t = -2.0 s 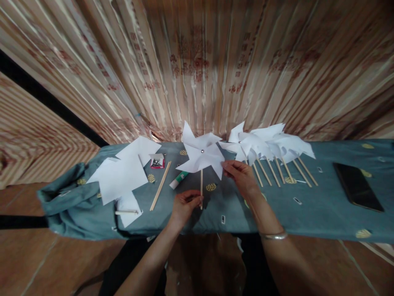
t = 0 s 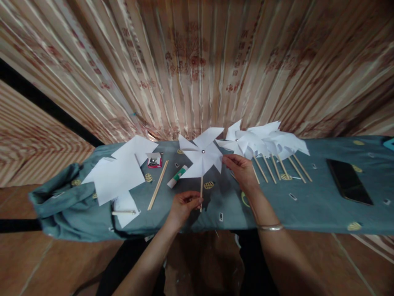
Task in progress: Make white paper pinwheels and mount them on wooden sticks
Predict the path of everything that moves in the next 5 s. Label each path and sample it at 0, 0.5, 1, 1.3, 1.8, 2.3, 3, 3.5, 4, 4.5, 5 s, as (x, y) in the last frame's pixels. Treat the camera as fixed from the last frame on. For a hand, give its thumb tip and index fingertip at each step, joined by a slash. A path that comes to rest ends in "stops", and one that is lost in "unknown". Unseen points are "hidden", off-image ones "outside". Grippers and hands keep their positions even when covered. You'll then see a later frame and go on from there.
white paper pinwheel on a wooden stick: (203, 155) (201, 153) (199, 152) (199, 153) (203, 154) (204, 154) (203, 154) (202, 152) (211, 157) (211, 157) (208, 155)
right hand: (222, 158)/(222, 158) (218, 162)/(220, 163) (215, 164)/(218, 168) (215, 165)/(217, 168) (217, 162)/(217, 167) (217, 163)/(216, 167) (210, 168)/(209, 173) (216, 170)/(215, 176) (235, 157)/(234, 162) (234, 159)/(233, 162) (224, 164)/(226, 171)

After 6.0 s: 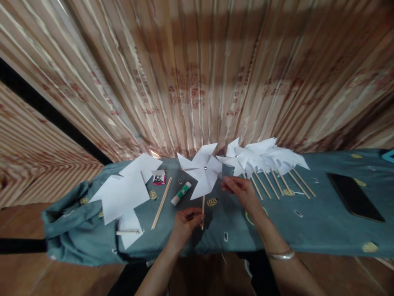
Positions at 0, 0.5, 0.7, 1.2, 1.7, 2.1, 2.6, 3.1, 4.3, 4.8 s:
white paper pinwheel on a wooden stick: (206, 171) (209, 178) (207, 175) (203, 170) (210, 167) (213, 165) (216, 162) (223, 168) (215, 165) (214, 165)
left hand: (207, 216)/(204, 214) (211, 228)/(207, 226) (208, 227)/(205, 225) (206, 211)/(204, 209) (210, 207)/(209, 205) (213, 203)/(212, 203) (220, 200)/(219, 200) (223, 208)/(221, 208) (216, 205)/(215, 203) (216, 205)/(215, 203)
right hand: (222, 178)/(221, 187) (232, 169)/(225, 165) (230, 169)/(222, 167) (228, 173)/(224, 172) (224, 177)/(224, 182) (221, 179)/(220, 188) (221, 180)/(222, 192) (253, 168)/(247, 166) (230, 178)/(229, 184) (224, 180)/(223, 186)

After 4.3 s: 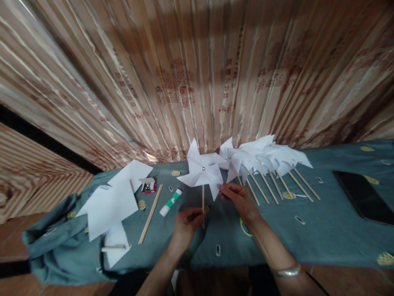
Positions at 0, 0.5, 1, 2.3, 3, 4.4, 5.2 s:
white paper pinwheel on a wooden stick: (203, 172) (203, 172) (204, 172) (199, 177) (199, 176) (200, 173) (211, 168)
left hand: (205, 217)/(205, 214) (206, 216)/(206, 214) (206, 218)/(205, 215) (201, 225)/(199, 223) (202, 224)/(201, 222) (207, 220)/(205, 218) (220, 220)/(217, 215)
right hand: (218, 187)/(219, 193) (212, 190)/(213, 196) (221, 182)/(221, 192) (220, 182)/(221, 186) (219, 185)/(220, 189) (215, 189)/(217, 197) (215, 197)/(215, 203)

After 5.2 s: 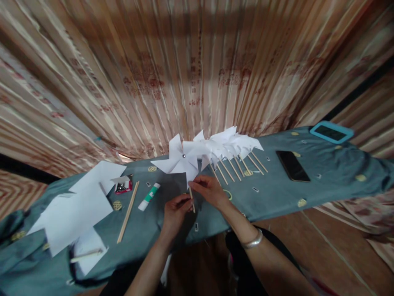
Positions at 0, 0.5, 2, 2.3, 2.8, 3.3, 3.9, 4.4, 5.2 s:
white paper pinwheel on a wooden stick: (184, 159) (187, 159) (185, 171) (185, 171) (180, 170) (194, 178) (190, 176) (185, 174) (183, 172)
left hand: (195, 201)/(193, 199) (198, 204)/(195, 201) (193, 217)/(191, 216) (193, 216)/(192, 215) (187, 216)/(186, 214) (194, 225)/(193, 225) (192, 222)/(191, 222) (190, 219)/(189, 218) (190, 217)/(188, 216)
right hand: (189, 183)/(190, 188) (197, 174)/(199, 179) (192, 174)/(193, 178) (189, 177)/(194, 185) (208, 167)/(210, 175) (207, 167)/(205, 172) (201, 173)/(201, 176) (195, 177)/(197, 184) (190, 180)/(191, 185)

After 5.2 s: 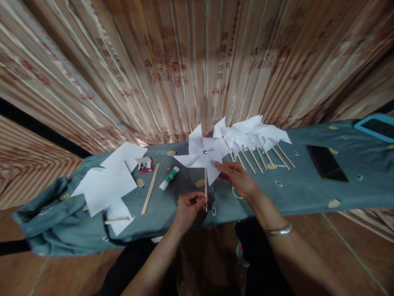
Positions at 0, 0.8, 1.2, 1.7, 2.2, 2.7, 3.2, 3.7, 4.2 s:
white paper pinwheel on a wooden stick: (205, 155) (205, 155) (206, 155) (206, 155) (206, 153) (203, 149) (200, 146) (202, 144) (208, 138)
left hand: (210, 199)/(208, 198) (210, 199)/(208, 198) (210, 199)/(208, 199) (211, 199)/(209, 198) (210, 197)/(209, 197) (210, 193)/(209, 193) (211, 188)/(211, 186) (213, 188)/(213, 187) (211, 189)/(210, 188)
right hand: (215, 163)/(213, 169) (207, 167)/(207, 176) (204, 169)/(206, 178) (203, 170)/(203, 180) (200, 178)/(199, 184) (199, 184)/(197, 187) (204, 179)/(202, 183) (209, 175)/(208, 178) (217, 167)/(216, 172)

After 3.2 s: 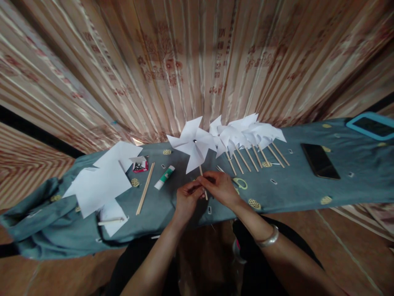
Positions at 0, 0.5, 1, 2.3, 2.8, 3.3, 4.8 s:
white paper pinwheel on a wooden stick: (195, 145) (197, 143) (203, 137) (213, 139) (212, 140) stops
left hand: (206, 187)/(206, 185) (208, 187)/(208, 186) (206, 188)/(205, 187) (202, 192)/(202, 190) (197, 197)/(199, 196) (187, 196)/(192, 200) (129, 192)/(129, 184)
right hand: (199, 178)/(197, 182) (204, 174)/(204, 178) (212, 166)/(212, 171) (222, 160)/(226, 161) (221, 160)/(227, 162) (205, 173)/(210, 176) (197, 183)/(198, 185)

